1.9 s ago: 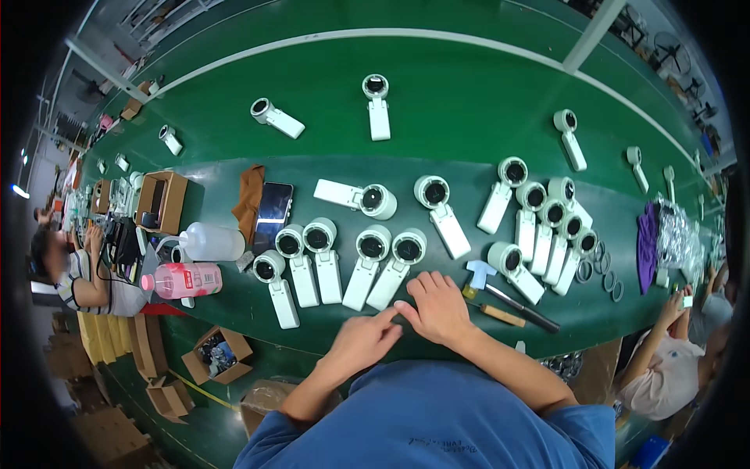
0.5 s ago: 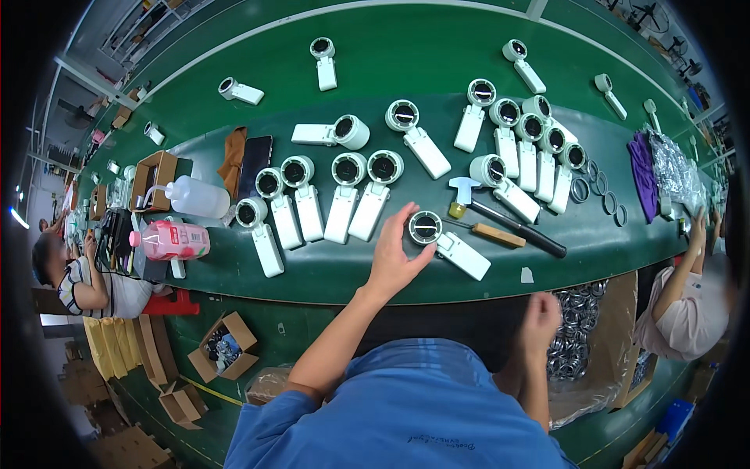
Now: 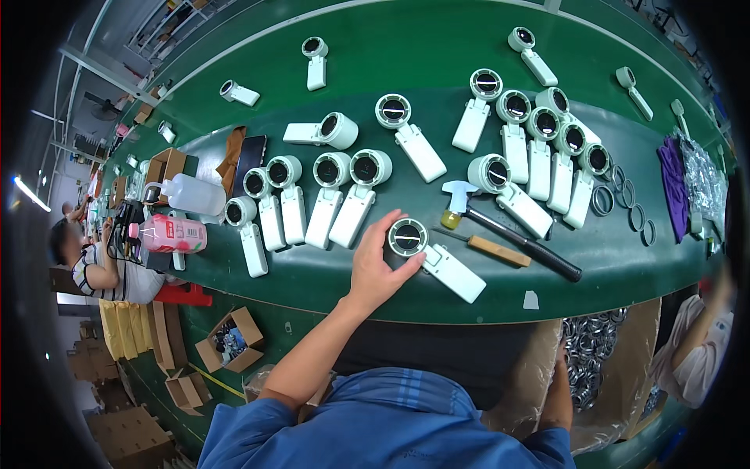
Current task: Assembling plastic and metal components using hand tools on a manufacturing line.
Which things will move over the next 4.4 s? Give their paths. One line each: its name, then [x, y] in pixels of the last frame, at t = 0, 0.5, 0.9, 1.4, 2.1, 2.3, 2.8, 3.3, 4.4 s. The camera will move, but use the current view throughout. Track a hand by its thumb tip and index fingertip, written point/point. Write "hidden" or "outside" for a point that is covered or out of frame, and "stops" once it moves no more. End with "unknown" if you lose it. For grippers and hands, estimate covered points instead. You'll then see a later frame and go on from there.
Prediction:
mint handheld fan: [431, 256] [432, 259] [419, 75] [397, 47] [346, 47] stops
mint handheld fan: [315, 63] [315, 63] [315, 63] [315, 63] [306, 58] [335, 99] [381, 249] [380, 254] [420, 288]
wooden-handled awl: [491, 249] [491, 249] [491, 249] [491, 249] [491, 249] [491, 249] [480, 249] [457, 328] [469, 353]
bunch of metal rings: hidden hidden [564, 367] [654, 280] [615, 227] [614, 238] [611, 230] stops
left hand: [420, 254]/[397, 210] [410, 254]/[391, 215] [376, 82]/[357, 61] [378, 36]/[351, 36] [312, 69]/[321, 64] [351, 122]/[366, 106] [416, 264]/[422, 243] [416, 272]/[423, 253] [439, 303]/[442, 292]
right hand: [545, 345]/[564, 336] [543, 338]/[564, 331] [554, 369]/[565, 360] [643, 283]/[649, 265] [621, 225]/[626, 179] [619, 221]/[626, 186] [499, 271]/[509, 244] [503, 342]/[502, 320] [484, 368]/[469, 360]

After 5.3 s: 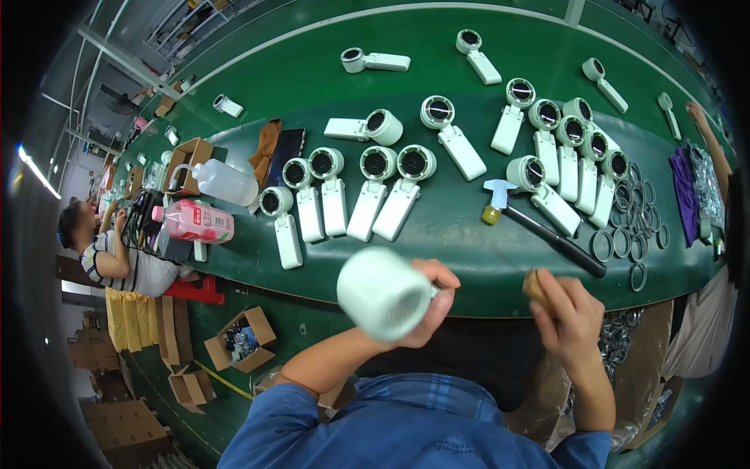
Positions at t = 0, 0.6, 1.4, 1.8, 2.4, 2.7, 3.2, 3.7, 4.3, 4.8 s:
mint handheld fan: [390, 295] [416, 267] [426, 259] [428, 288] [418, 298] [446, 284] [472, 276] [387, 271] [433, 271] [447, 269]
wooden-handled awl: [533, 284] [516, 309] [518, 309] [515, 326] [518, 340] [523, 320] [518, 315] [521, 245] stops
left hand: [444, 298]/[448, 271] [457, 287]/[460, 276] [465, 285]/[467, 274] [457, 295]/[463, 292] [453, 309]/[457, 303] [467, 296]/[472, 294] [468, 300]/[469, 293] [409, 292]/[419, 276] [442, 262]/[407, 214] [446, 250]/[442, 221]
right hand: [534, 305]/[542, 270] [531, 334]/[528, 297] [531, 332]/[530, 297] [512, 348]/[515, 313] [517, 344]/[516, 317] [523, 344]/[526, 317] [507, 335]/[509, 302] [524, 260]/[528, 230] [444, 313]/[444, 291] [582, 284]/[588, 276]

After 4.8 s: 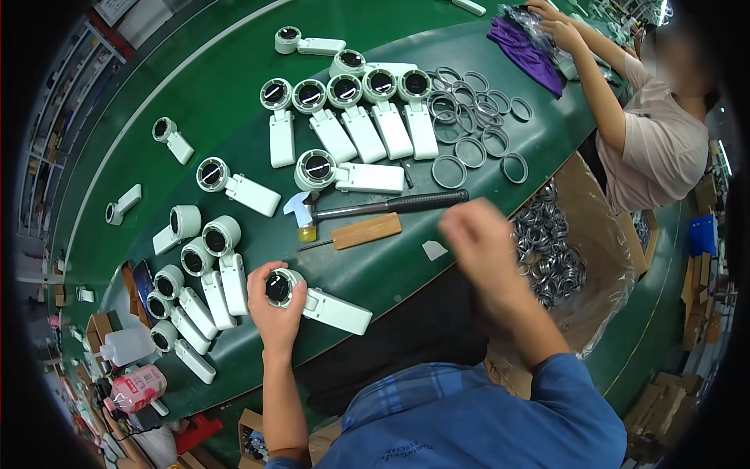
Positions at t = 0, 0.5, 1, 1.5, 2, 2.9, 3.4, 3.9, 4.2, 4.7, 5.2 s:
mint handheld fan: [312, 303] [302, 303] [319, 309] [309, 298] [310, 301] [343, 314] [336, 309] [301, 310] stops
silver metal ring: [449, 171] [457, 210] [296, 290] [309, 299] [314, 299] hidden hidden [286, 284] stops
left hand: [301, 286]/[279, 264] [254, 310]/[254, 289] [297, 293]/[282, 268] [323, 307]/[254, 252] [323, 315]/[255, 256] [272, 314]/[260, 294] [270, 258]/[268, 237] [317, 303]/[267, 269] [319, 301]/[270, 267] [316, 297]/[278, 268] [315, 298]/[275, 263]
right hand: [447, 228]/[449, 215] [465, 230]/[465, 225] [316, 299]/[310, 290] [327, 300]/[320, 292] [333, 305]/[326, 292] [272, 293]/[271, 274] [268, 279]/[271, 265] [304, 271]/[301, 257] [300, 271]/[300, 262] [306, 265]/[305, 266] [397, 213]/[392, 197]

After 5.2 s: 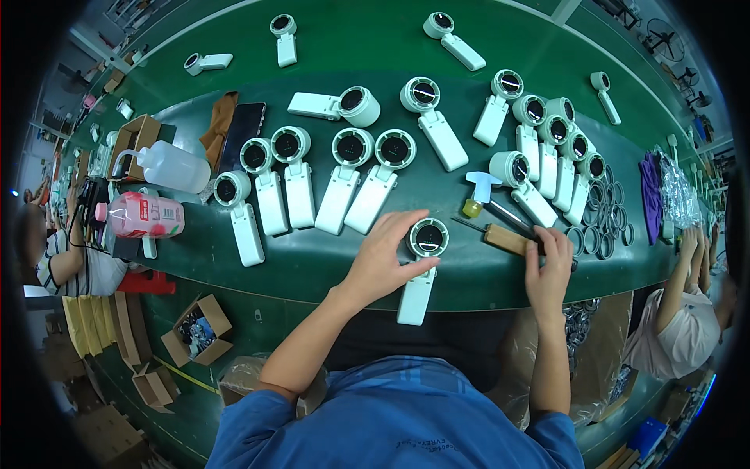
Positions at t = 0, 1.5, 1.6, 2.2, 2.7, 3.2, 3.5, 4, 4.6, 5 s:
mint handheld fan: [422, 267] [423, 271] [429, 274] [318, 22] [301, 31] stops
mint handheld fan: [285, 40] [285, 40] [285, 40] [285, 40] [254, 5] [388, 221] [417, 260] [408, 303] [356, 356] [370, 382]
wooden-handled awl: [500, 238] [500, 238] [500, 238] [500, 238] [500, 238] [530, 293] [524, 338] [514, 369] [508, 367] [495, 363]
hammer with black grip: [514, 222] [504, 231] [503, 227] [503, 240] [505, 238] [504, 232] stops
silver metal ring: [428, 238] [426, 239] [433, 240] [299, 10] [282, 21] stops
left hand: [433, 263]/[423, 210] [438, 256]/[428, 208] [441, 256]/[432, 208] [322, 25]/[298, 28] [270, 44]/[263, 46] [440, 265]/[436, 213] [464, 295]/[467, 243] [450, 311]/[467, 270] [435, 336]/[444, 314] [445, 334]/[456, 324]
right hand: [533, 244]/[537, 231] [529, 260]/[530, 245] [527, 251]/[529, 237] [530, 255]/[531, 251] [519, 264]/[518, 256] [530, 301]/[541, 265] [530, 356]/[537, 334] [516, 391]/[510, 361] [519, 373]/[523, 363] [548, 366]/[552, 347]

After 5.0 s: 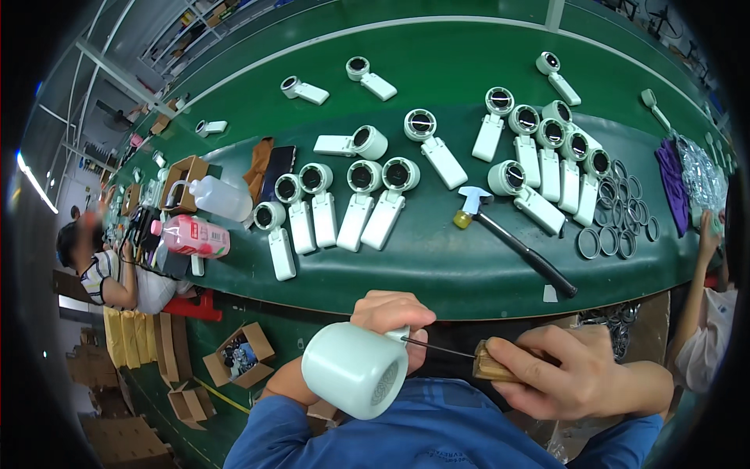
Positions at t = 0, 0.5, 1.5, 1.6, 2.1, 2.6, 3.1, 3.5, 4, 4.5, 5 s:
mint handheld fan: [361, 366] [376, 237] [446, 263] [449, 260] [443, 263] [433, 256] [434, 258] [438, 259] [458, 287] [451, 275] [444, 263]
wooden-handled awl: [490, 360] [499, 270] [507, 259] stops
silver metal ring: [588, 243] [588, 243] [588, 243] [588, 241] [462, 259] [430, 255] [430, 254] [429, 250] [434, 248] [439, 246] [444, 245]
left hand: [429, 323]/[429, 306] [398, 247]/[399, 223] [429, 239]/[421, 207] [428, 238]/[420, 208] [449, 281]/[449, 262] [424, 280]/[416, 219] [430, 281]/[417, 215] [432, 279]/[409, 214] [394, 265]/[389, 239] [456, 245]/[455, 222] [453, 267]/[424, 212]
right hand: [552, 366]/[551, 342] [503, 287]/[503, 267] [568, 266]/[577, 251] [579, 256]/[587, 248] [472, 263]/[464, 247] [438, 263]/[437, 254] [439, 260]/[435, 249] [443, 251]/[439, 234] [405, 249]/[411, 233] [419, 249]/[419, 235] [445, 228]/[452, 223]

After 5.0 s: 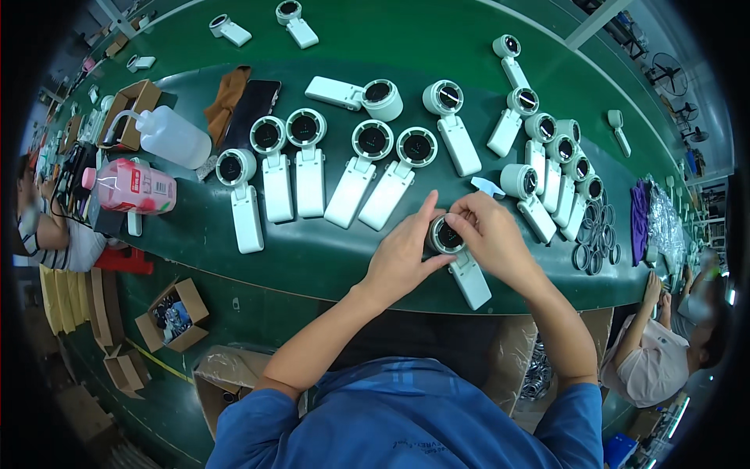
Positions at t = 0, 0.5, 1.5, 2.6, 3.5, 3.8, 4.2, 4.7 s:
mint handheld fan: [458, 258] [462, 266] [451, 271] [453, 273] [453, 235] [461, 231] [453, 257] [415, 104]
hammer with black grip: [496, 197] [496, 197] [508, 223] [524, 231] stops
silver metal ring: [446, 233] [452, 243] [448, 242] [449, 244] [433, 203] [442, 181] [440, 217] [399, 76]
left hand: [452, 258]/[433, 194] [450, 266]/[447, 214] [450, 269]/[445, 216] [450, 270]/[446, 217] [431, 225]/[418, 179] [420, 206]/[414, 161] [437, 263]/[432, 160] [405, 111]/[398, 61]
right hand: [454, 217]/[460, 213] [456, 231]/[466, 228] [521, 238]/[521, 226] [537, 246]/[533, 232] [457, 288]/[482, 236] [503, 253]/[452, 252] [501, 284]/[446, 270] [443, 277]/[448, 240]

